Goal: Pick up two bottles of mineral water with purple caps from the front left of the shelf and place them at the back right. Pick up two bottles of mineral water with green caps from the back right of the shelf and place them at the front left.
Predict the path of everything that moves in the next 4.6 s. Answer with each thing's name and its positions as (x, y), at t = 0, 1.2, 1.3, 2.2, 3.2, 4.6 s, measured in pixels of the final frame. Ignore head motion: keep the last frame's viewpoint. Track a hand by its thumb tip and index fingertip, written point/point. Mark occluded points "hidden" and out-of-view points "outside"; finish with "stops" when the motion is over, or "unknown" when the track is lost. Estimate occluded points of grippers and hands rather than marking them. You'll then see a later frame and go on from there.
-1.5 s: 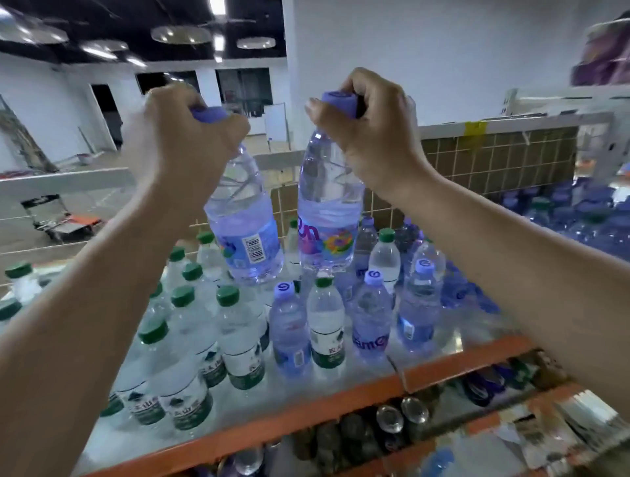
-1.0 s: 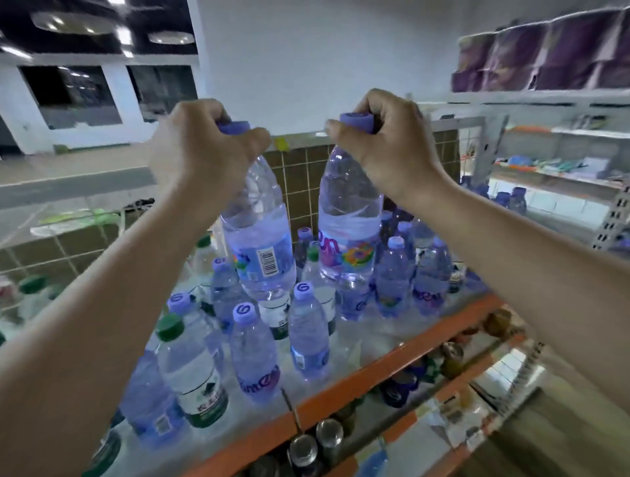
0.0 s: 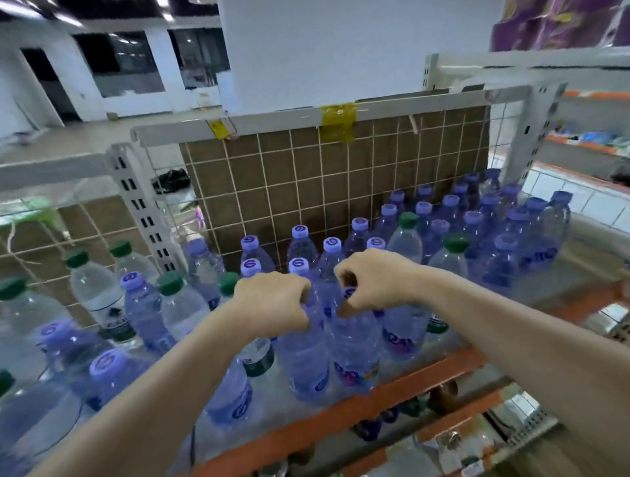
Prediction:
purple-capped water bottle: (303, 349) (271, 362) (266, 371) stops
purple-capped water bottle: (354, 344) (336, 343) (343, 342) (343, 342) (343, 342) hidden
green-capped water bottle: (405, 246) (405, 246) (405, 246) (414, 255) (381, 170) outside
green-capped water bottle: (445, 280) (445, 280) (445, 280) (451, 281) (470, 162) outside
left hand: (306, 312)/(297, 300) (307, 309)/(285, 306) (328, 267)/(305, 271) (426, 227)/(411, 229) (402, 21)/(367, 41) unknown
right hand: (338, 307)/(356, 288) (319, 305)/(313, 288) (338, 262)/(337, 253) (436, 252)/(438, 250) (467, 70)/(448, 82) outside

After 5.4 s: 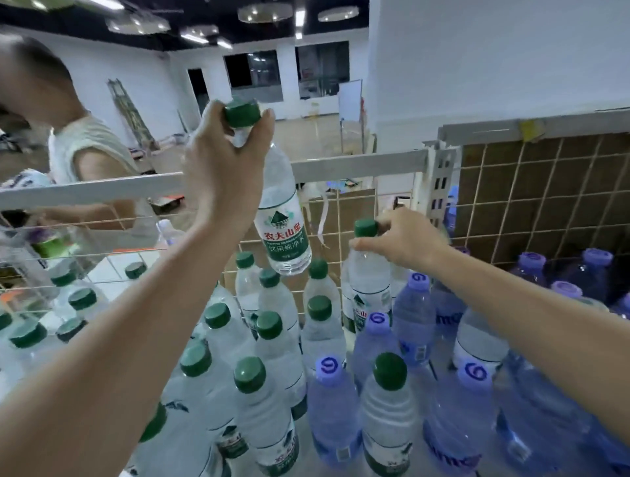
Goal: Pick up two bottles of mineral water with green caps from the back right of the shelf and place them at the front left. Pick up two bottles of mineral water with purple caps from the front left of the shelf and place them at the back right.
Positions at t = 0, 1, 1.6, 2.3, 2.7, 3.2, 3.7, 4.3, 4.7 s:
green-capped water bottle: (276, 197) (294, 248) (303, 295) (339, 273) (362, 259) stops
green-capped water bottle: (369, 277) (401, 269) stops
green-capped water bottle: (321, 287) (323, 291) (330, 295) (377, 300) stops
purple-capped water bottle: (414, 320) (414, 320) (414, 320) (410, 322) (426, 321) (504, 227) outside outside outside
purple-capped water bottle: (375, 349) (375, 349) (375, 349) (375, 349) (388, 358) (389, 357) (489, 255) (518, 293) (509, 298)
left hand: (265, 105)/(250, 117) (305, 198)/(286, 203) (316, 269)/(296, 262) (404, 246)/(381, 253) (417, 317)/(378, 309) (395, 326)/(387, 316) (497, 217)/(495, 210) (524, 271)/(521, 261) (513, 284)/(516, 275)
right hand: (346, 241)/(371, 247) (306, 280)/(322, 269) (315, 290)/(324, 276) (407, 293)/(405, 275) (417, 292)/(417, 277) (489, 177)/(495, 170) outside (627, 209)/outside (618, 244)/(622, 238)

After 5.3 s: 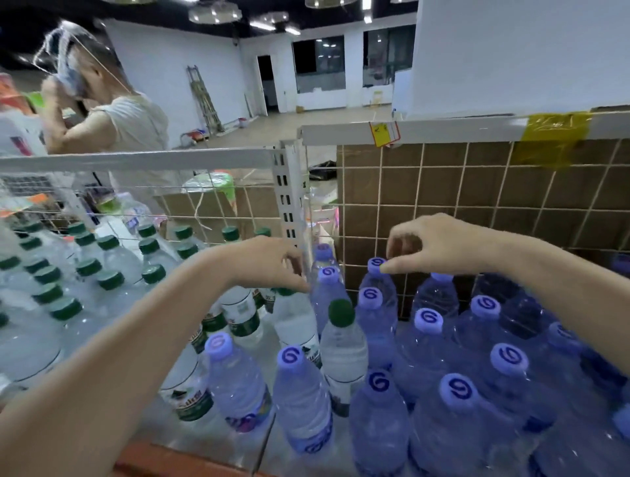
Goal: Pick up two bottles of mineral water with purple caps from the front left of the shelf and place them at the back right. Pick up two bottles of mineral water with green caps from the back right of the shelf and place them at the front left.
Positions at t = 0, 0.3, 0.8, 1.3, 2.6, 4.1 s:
green-capped water bottle: (296, 325) (285, 325) (208, 320) (199, 318) (190, 292) (190, 292)
green-capped water bottle: (345, 356) (340, 357) (266, 312) (247, 304) (222, 301) (222, 301)
purple-capped water bottle: (237, 384) (237, 384) (237, 384) (237, 384) (231, 390) (280, 387)
purple-capped water bottle: (302, 401) (302, 401) (302, 401) (302, 401) (297, 405) (352, 290)
left hand: (317, 283)/(309, 275) (284, 303)/(276, 291) (200, 298)/(210, 287) (193, 292)/(204, 285) (215, 348)/(215, 347) (289, 347)/(278, 342)
right hand: (379, 266)/(394, 260) (319, 335)/(335, 313) (246, 287)/(259, 273) (230, 282)/(230, 260) (270, 387)/(291, 356) (354, 209)/(394, 223)

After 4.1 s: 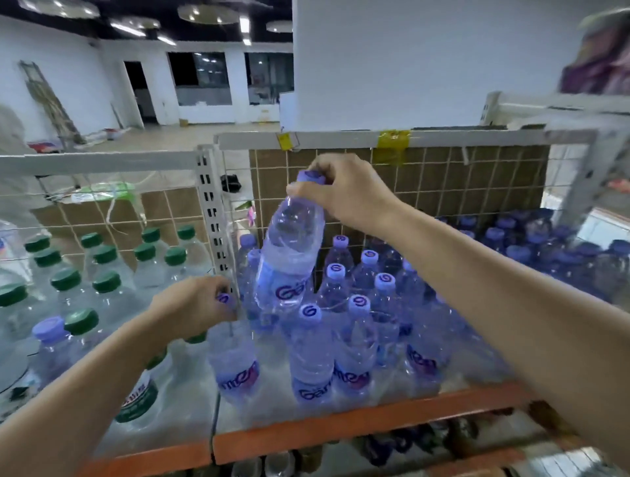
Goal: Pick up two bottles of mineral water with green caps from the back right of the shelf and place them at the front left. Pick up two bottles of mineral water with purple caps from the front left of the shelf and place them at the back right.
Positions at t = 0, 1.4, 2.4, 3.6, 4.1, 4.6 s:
purple-capped water bottle: (233, 352) (439, 277) hidden hidden hidden hidden
purple-capped water bottle: (290, 246) (491, 322) hidden hidden hidden hidden
purple-capped water bottle: (54, 352) hidden hidden (63, 372) (66, 396) (170, 382)
green-capped water bottle: (123, 379) hidden hidden (102, 355) (114, 347) (116, 342)
left hand: (241, 309)/(231, 308) (466, 242)/(454, 234) (374, 233)/(365, 222) (79, 330)/(57, 328) (85, 356)/(62, 347) (186, 327)/(159, 318)
right hand: (289, 183)/(314, 192) (499, 291)/(502, 280) (412, 254)/(419, 248) (80, 325)/(111, 308) (99, 322)/(119, 300) (201, 270)/(213, 264)

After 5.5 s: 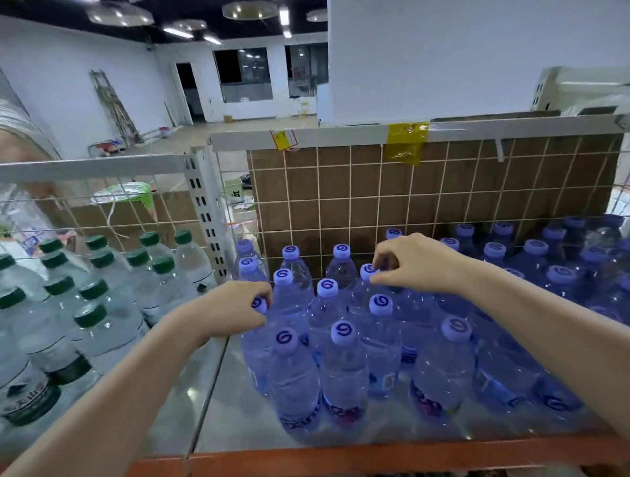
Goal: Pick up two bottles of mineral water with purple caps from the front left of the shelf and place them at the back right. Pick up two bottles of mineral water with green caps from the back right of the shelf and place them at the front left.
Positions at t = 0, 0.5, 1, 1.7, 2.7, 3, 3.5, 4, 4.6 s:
purple-capped water bottle: (251, 273) (251, 273) (251, 273) (223, 277) (209, 268) stops
purple-capped water bottle: (294, 269) (294, 269) (294, 269) (295, 270) (296, 269) (292, 260) (287, 259) (283, 254) (281, 252)
purple-capped water bottle: (288, 302) (288, 302) (288, 302) (288, 302) (288, 302) (290, 305) (280, 296) (277, 290) (278, 284)
left hand: (264, 316)/(267, 310) (264, 260)/(255, 265) (241, 254)/(244, 243) (250, 280)/(250, 268) (274, 273)/(271, 260) (289, 289)/(295, 272) (277, 273)/(286, 260) (273, 264)/(275, 251) (269, 315)/(255, 303)
right hand: (366, 276)/(375, 271) (388, 267)/(395, 265) (321, 255)/(324, 249) (283, 264)/(289, 255) (282, 262)/(289, 254) (276, 254)/(286, 248) (277, 249)/(277, 246) (279, 242)/(282, 236) (313, 309)/(330, 294)

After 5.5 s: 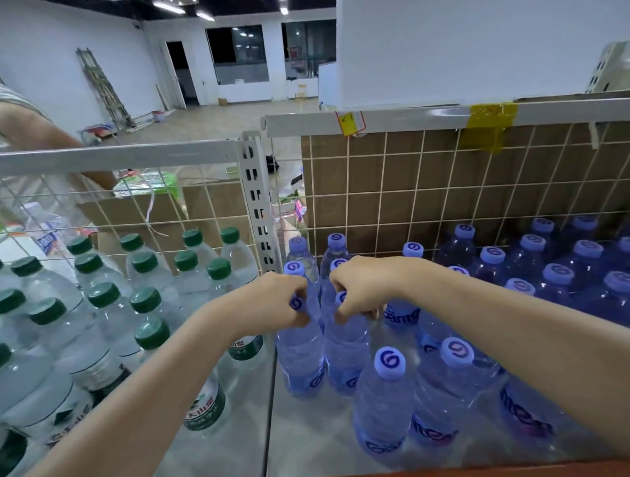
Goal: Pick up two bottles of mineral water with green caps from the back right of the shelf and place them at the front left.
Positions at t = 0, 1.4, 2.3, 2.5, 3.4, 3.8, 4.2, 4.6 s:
purple-capped water bottle: (384, 403) (384, 403) (384, 403) (384, 403) (384, 403) (382, 402) (388, 369) (400, 353)
purple-capped water bottle: (405, 290) (392, 280) (376, 264) (375, 263) (386, 249) stops
purple-capped water bottle: (441, 320) (453, 276) (420, 272) (417, 274) (437, 286) stops
purple-capped water bottle: (475, 345) (475, 345) (475, 345) (475, 345) (475, 345) (474, 364) (446, 309) (429, 278)
left hand: (310, 316)/(302, 302) (405, 250)/(394, 244) (388, 244)/(383, 230) (378, 238)/(375, 233) (423, 321)/(377, 310) (409, 369)/(395, 348) (415, 323)/(396, 312) (425, 299)/(408, 293)
right hand: (337, 316)/(351, 304) (430, 250)/(440, 250) (389, 268)/(401, 260) (381, 272)/(394, 263) (437, 313)/(457, 307) (461, 328)/(476, 314) (437, 280)/(446, 275) (418, 248)/(429, 247)

